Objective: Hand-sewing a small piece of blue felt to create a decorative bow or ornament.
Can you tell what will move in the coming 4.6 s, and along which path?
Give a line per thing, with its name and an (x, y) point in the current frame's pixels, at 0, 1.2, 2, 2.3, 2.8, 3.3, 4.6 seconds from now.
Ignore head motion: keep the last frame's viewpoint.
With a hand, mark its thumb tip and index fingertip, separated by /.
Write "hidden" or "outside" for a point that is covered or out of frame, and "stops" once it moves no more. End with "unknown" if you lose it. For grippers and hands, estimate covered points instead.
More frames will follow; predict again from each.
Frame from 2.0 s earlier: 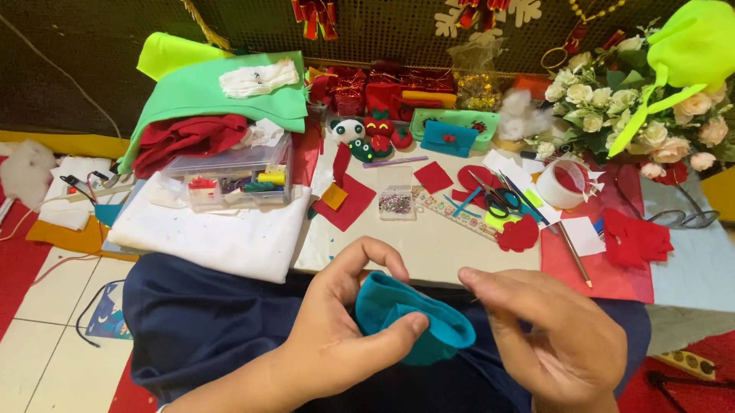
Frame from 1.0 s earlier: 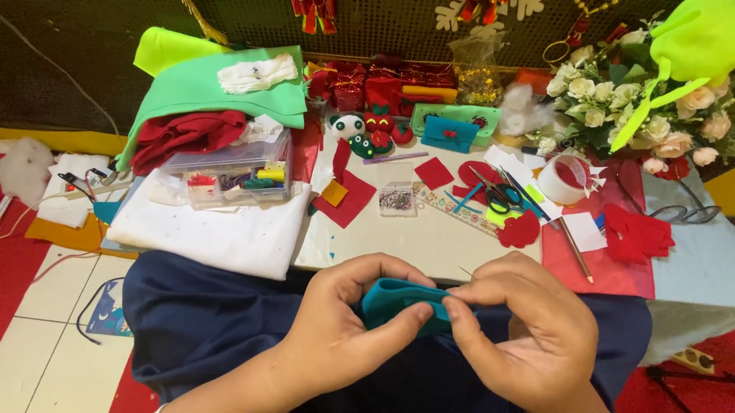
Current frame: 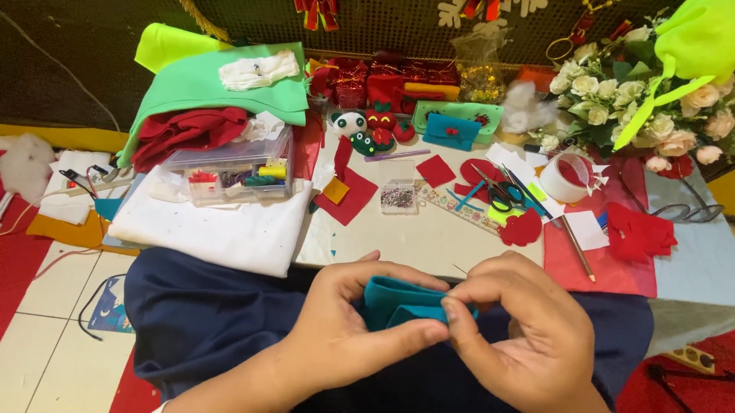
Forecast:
teal-blue folded felt piece: (408, 303) (403, 335) (404, 335) (402, 335) (402, 333) (404, 333) (396, 310)
sewing needle with thread: (461, 270) (447, 325) (449, 342) (447, 342) (442, 341) (442, 341) (436, 309)
left hand: (434, 341)/(436, 302) (408, 351)/(402, 333) (410, 356)/(393, 337) (410, 353)/(390, 337) (409, 351)/(393, 333) (413, 346)/(399, 332) (410, 323)/(392, 317)
right hand: (449, 312)/(453, 302) (467, 327)/(459, 313) (462, 339)/(455, 328) (461, 338)/(453, 327) (452, 333)/(448, 329) (451, 334)/(449, 333) (455, 338)/(465, 312)

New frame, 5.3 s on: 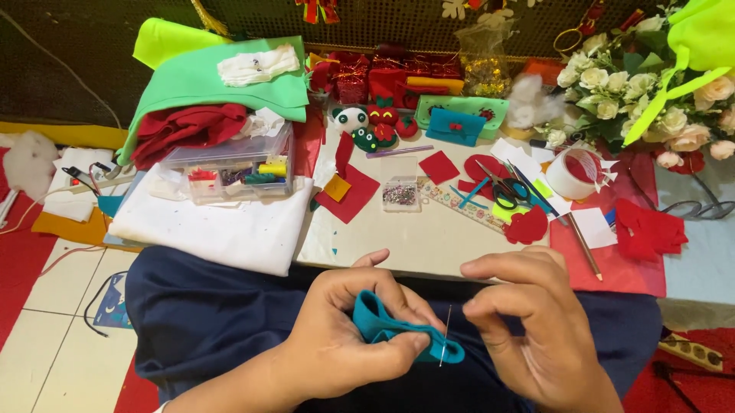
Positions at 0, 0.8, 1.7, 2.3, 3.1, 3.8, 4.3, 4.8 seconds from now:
teal-blue folded felt piece: (404, 330) (398, 340) (393, 345) (393, 345) (393, 346) (402, 345) (407, 354) (407, 357)
sewing needle with thread: (446, 335) (469, 350) (454, 344) (451, 343) (450, 349) (455, 360) (459, 374) (449, 376)
left hand: (418, 347)/(388, 337) (414, 353)/(384, 347) (415, 346)/(390, 356) (416, 349)/(396, 356) (412, 344)/(385, 358) (413, 363)/(396, 347) (417, 370)/(402, 348) (415, 375)/(401, 350)
right hand: (464, 314)/(474, 305) (494, 340)/(492, 349) (476, 342)/(473, 348) (468, 343)/(468, 347) (467, 350)/(467, 357) (476, 357)/(474, 370) (473, 362)/(476, 375) (463, 365)/(461, 372)

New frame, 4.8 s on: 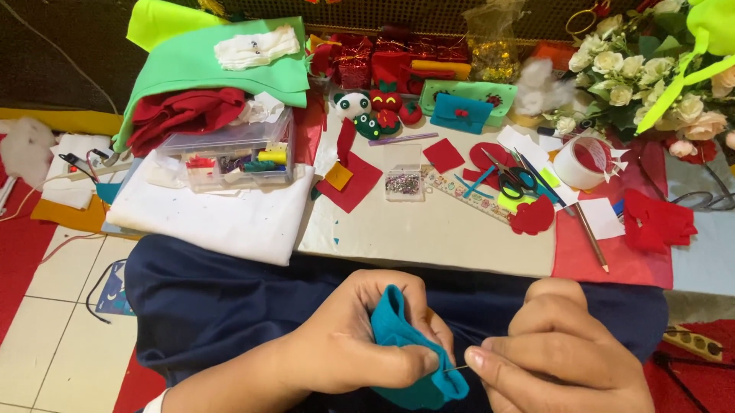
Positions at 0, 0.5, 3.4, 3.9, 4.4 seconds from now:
teal-blue folded felt piece: (413, 349) (412, 352) (325, 231) (328, 232) (398, 326)
sewing needle with thread: (456, 368) (449, 364) hidden hidden (511, 359)
left hand: (421, 367)/(407, 342) (422, 363)/(412, 343) (348, 229)/(325, 237) (342, 224)/(329, 231) (414, 339)/(379, 333)
right hand: (471, 357)/(468, 364) (456, 360)/(457, 356) outside/(729, 367) unknown

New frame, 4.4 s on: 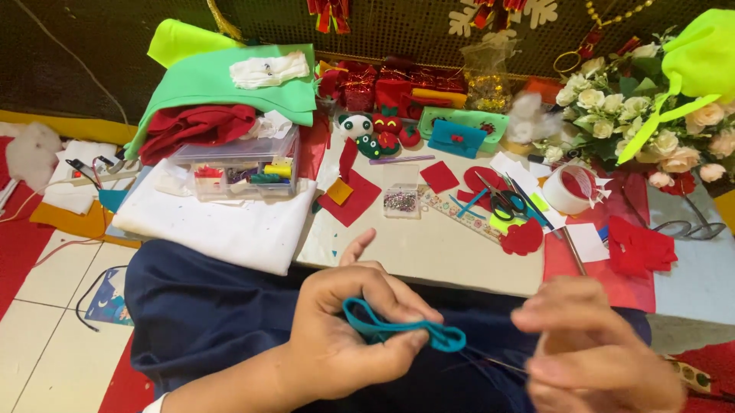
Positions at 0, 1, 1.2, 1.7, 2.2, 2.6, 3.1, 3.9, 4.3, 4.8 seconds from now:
teal-blue folded felt piece: (402, 328) (408, 332) (397, 311) (403, 310) (405, 315) (408, 307) (413, 307) (416, 316) stops
sewing needle with thread: (505, 366) (498, 361) (576, 362) (502, 332) (450, 311) hidden hidden hidden hidden hidden
left hand: (416, 341)/(385, 334) (422, 346)/(392, 336) (413, 325)/(384, 320) (430, 321)/(411, 323) (426, 324)/(411, 326) (430, 327)/(416, 325) (433, 331)/(422, 328) (435, 339)/(422, 330) (438, 341)/(424, 333) (431, 334)/(413, 329)
right hand: (532, 380)/(546, 370) (517, 369)/(527, 361) (591, 365)/(590, 354) (437, 337)/(440, 321) (462, 331)/(463, 322) (458, 343)/(476, 322) (443, 339)/(459, 311) (455, 349)/(464, 320) (458, 360)/(471, 322) (460, 351)/(490, 330)

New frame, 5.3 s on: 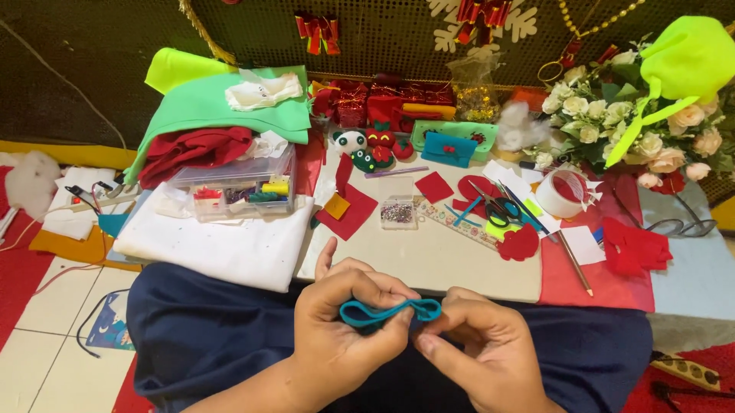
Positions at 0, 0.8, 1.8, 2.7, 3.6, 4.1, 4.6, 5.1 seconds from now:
teal-blue folded felt piece: (390, 312) (406, 340) (405, 358) (405, 358) (405, 358) (405, 355) (405, 349) (404, 348)
left hand: (408, 320)/(381, 321) (412, 353)/(398, 338) (412, 377)/(396, 354) (411, 375)/(397, 354) (411, 375)/(395, 354) (412, 374)/(396, 354) (413, 364)/(398, 348) (413, 357)/(397, 343)
right hand: (425, 349)/(427, 341) (509, 334)/(508, 320) (442, 369)/(444, 356) (445, 358)/(444, 355) (441, 359)/(446, 355) (446, 355)/(447, 352) (452, 343)/(451, 345) (446, 343)/(444, 344)

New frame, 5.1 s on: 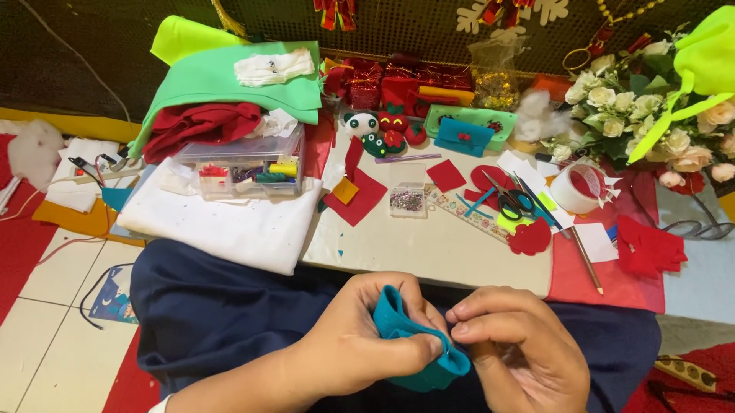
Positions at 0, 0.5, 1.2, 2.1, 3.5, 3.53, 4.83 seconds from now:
teal-blue folded felt piece: (418, 340) (415, 327) (417, 341) (417, 329) (382, 304) (383, 302) (357, 282)
sewing needle with thread: (448, 348) (461, 321) hidden hidden hidden hidden hidden
left hand: (428, 350)/(411, 335) (430, 342)/(408, 333) (424, 337)/(425, 299) (427, 331)/(408, 300) (397, 313)/(352, 296) (398, 312)/(355, 288) (373, 283)/(324, 275)
right hand: (461, 337)/(460, 338) (459, 357)/(476, 330) (460, 333)/(459, 324) (462, 345)/(459, 310) unknown

